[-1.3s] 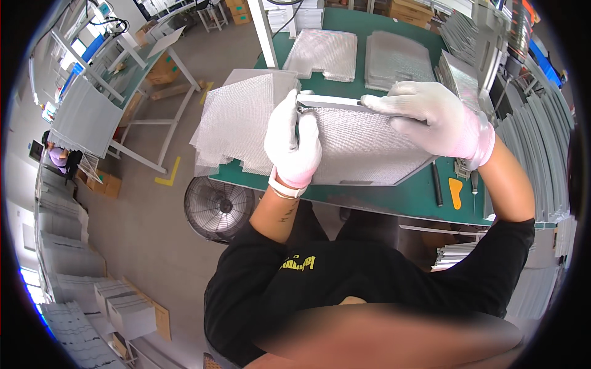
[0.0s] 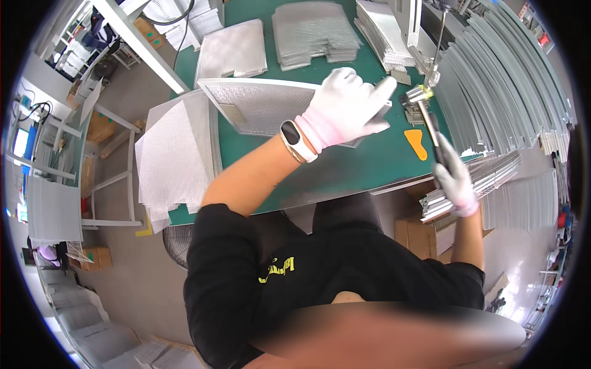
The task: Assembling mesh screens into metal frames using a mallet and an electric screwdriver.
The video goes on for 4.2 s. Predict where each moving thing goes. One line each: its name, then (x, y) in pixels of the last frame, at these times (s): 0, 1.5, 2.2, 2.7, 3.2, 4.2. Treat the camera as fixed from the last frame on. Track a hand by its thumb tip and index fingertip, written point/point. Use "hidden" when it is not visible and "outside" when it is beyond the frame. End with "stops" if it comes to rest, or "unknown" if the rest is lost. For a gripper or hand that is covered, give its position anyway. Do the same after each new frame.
metal-framed mesh filter panel: (282, 109) (287, 114) (293, 102) (291, 102) (291, 100) (271, 117)
mallet with yellow-green tip and black handle: (429, 125) (390, 142) (390, 142) (390, 142) (390, 142) hidden
orange electric screwdriver with grey screw feeder: (429, 28) (429, 28) (404, 29) (378, 33) (373, 22) (342, 40)
left hand: (381, 125)/(391, 92) (386, 112)/(374, 114) (387, 94)/(374, 100) (387, 96)/(378, 98) (388, 98)/(382, 97) (382, 102)/(381, 96)
right hand: (438, 164)/(438, 135) (474, 23)/outside unknown

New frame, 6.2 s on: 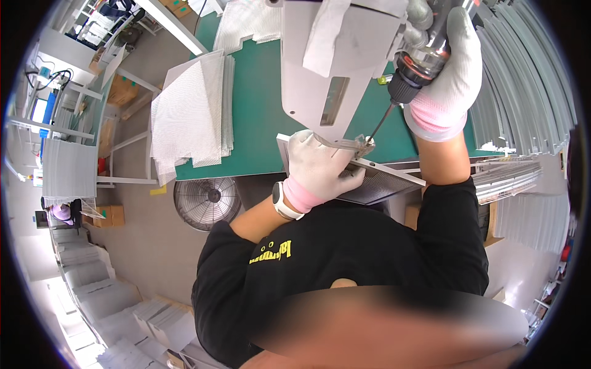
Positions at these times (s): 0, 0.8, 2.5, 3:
metal-framed mesh filter panel: (368, 180) (364, 176) (435, 142) hidden
orange electric screwdriver with grey screw feeder: (365, 65) (363, 62) outside outside
left hand: (360, 165)/(359, 144) (355, 166)/(359, 148) (234, 153)/(215, 130) (188, 161)/(187, 144)
right hand: (500, 45)/(471, 30) (421, 61)/(391, 17) (510, 188)/(527, 158) unknown

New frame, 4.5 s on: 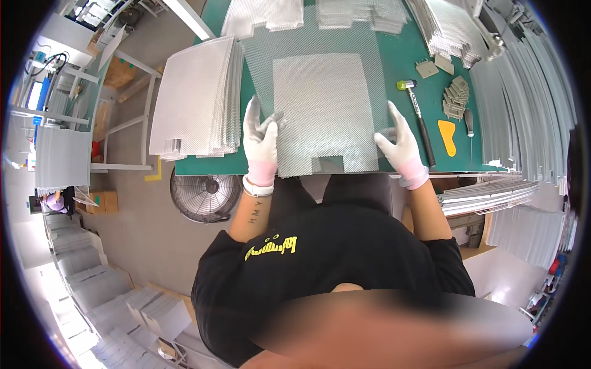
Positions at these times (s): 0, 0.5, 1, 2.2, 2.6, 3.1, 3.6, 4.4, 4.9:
notched mesh sheet: (319, 100) (325, 109) (323, 111) (329, 100) (329, 100) (329, 100) (329, 100) hidden hidden
notched mesh sheet: (360, 9) (360, 9) (360, 9) (360, 9) outside outside outside (328, 96) (326, 102)
left hand: (273, 124)/(254, 101) (302, 133)/(280, 104) (299, 134)/(281, 107) (297, 130)/(289, 104) (300, 121)/(285, 91) (303, 124)/(291, 96) (304, 134)/(294, 107) (303, 132)/(277, 104) (302, 134)/(283, 108)
right hand: (377, 137)/(391, 104) (370, 150)/(385, 119) (363, 151)/(374, 125) (395, 55)/(402, 49) (389, 5)/(395, 4) outside outside (377, 131)/(378, 112) (368, 134)/(371, 116)

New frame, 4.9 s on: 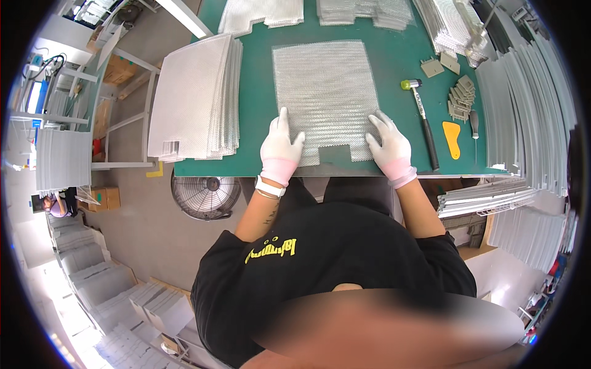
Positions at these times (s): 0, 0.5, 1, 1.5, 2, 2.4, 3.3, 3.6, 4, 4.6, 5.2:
notched mesh sheet: (263, 12) (263, 12) (263, 12) outside outside outside (284, 84) (321, 92) (326, 96) (326, 99) (331, 98)
left hand: (302, 134)/(282, 107) (303, 135)/(282, 108) (306, 130)/(295, 114) (285, 157)/(275, 130) (283, 162)/(270, 134) (282, 167)/(269, 139) (244, 151)/(250, 117) (294, 137)/(274, 110) (304, 137)/(288, 113) (303, 138)/(288, 116) (299, 135)/(290, 107)
right hand: (369, 135)/(373, 116) (370, 136)/(379, 115) (313, 39)/(319, 33) (274, 23)/(292, 19) (274, 23)/(289, 8) outside (389, 120)/(391, 88) (384, 144)/(387, 118) (375, 135)/(378, 114) (370, 138)/(374, 117) (442, 37)/(454, 35)

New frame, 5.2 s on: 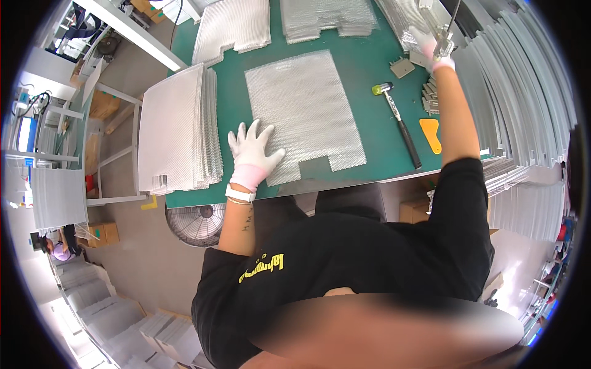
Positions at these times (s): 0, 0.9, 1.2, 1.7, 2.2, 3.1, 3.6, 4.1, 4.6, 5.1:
notched mesh sheet: (411, 23) (424, 15) (419, 17) (274, 84) (304, 115) (311, 110) (309, 133) stops
grey-green plastic latch: (402, 68) (402, 68) (402, 68) (402, 68) (402, 68) (408, 67) (404, 69) (332, 199) stops
left hand: (283, 152)/(271, 126) (282, 168)/(263, 141) (300, 173)/(289, 146) (267, 148)/(250, 131) (294, 152)/(266, 126) (294, 155)/(289, 129) (317, 222)/(322, 216) (304, 190)/(309, 184) (307, 192)/(313, 187) (317, 193)/(324, 200)
right hand: (416, 34)/(428, 30) (428, 10)/(448, 9) (440, 21)/(453, 12) (359, 141)/(380, 98) (351, 144)/(359, 113) (401, 70)/(410, 58) (404, 82)/(409, 74) (330, 209)/(323, 201) (331, 201)/(326, 194) (349, 182)/(343, 182)

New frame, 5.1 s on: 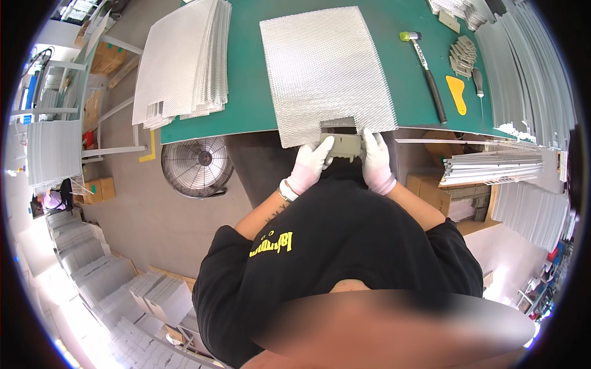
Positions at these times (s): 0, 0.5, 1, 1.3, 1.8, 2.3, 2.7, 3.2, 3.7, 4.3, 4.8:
notched mesh sheet: (326, 74) (327, 73) (329, 74) (328, 74) (336, 95) (340, 98) (339, 80) (335, 56) stops
grey-green plastic latch: (342, 145) (339, 144) (341, 140) (345, 137) (378, 145) (378, 149) (363, 128) (360, 102) (363, 96) (351, 100) (351, 100)
long metal frame strip: (448, 141) (448, 141) (448, 141) (448, 141) (448, 141) (448, 141) (448, 141) (462, 140) (458, 142) (470, 156) (416, 209)
left hand: (329, 138)/(336, 147) (326, 138)/(334, 143) (328, 169)/(333, 161) (350, 107)/(358, 78) (372, 130)/(380, 103) (369, 133)/(379, 109) (354, 108)/(369, 84) (353, 112)/(362, 88) (365, 102)/(360, 88) (342, 164)/(350, 140) (140, 170)/(171, 166)
right hand: (365, 129)/(358, 130) (361, 129)/(357, 135) (345, 146)/(340, 139) (352, 137)/(338, 141) (385, 133)/(373, 131) (381, 139)/(373, 136) (356, 144)/(355, 142) (422, 132)/(421, 134) (414, 135)/(415, 137) (416, 140)/(411, 146) (501, 169)/(493, 157)

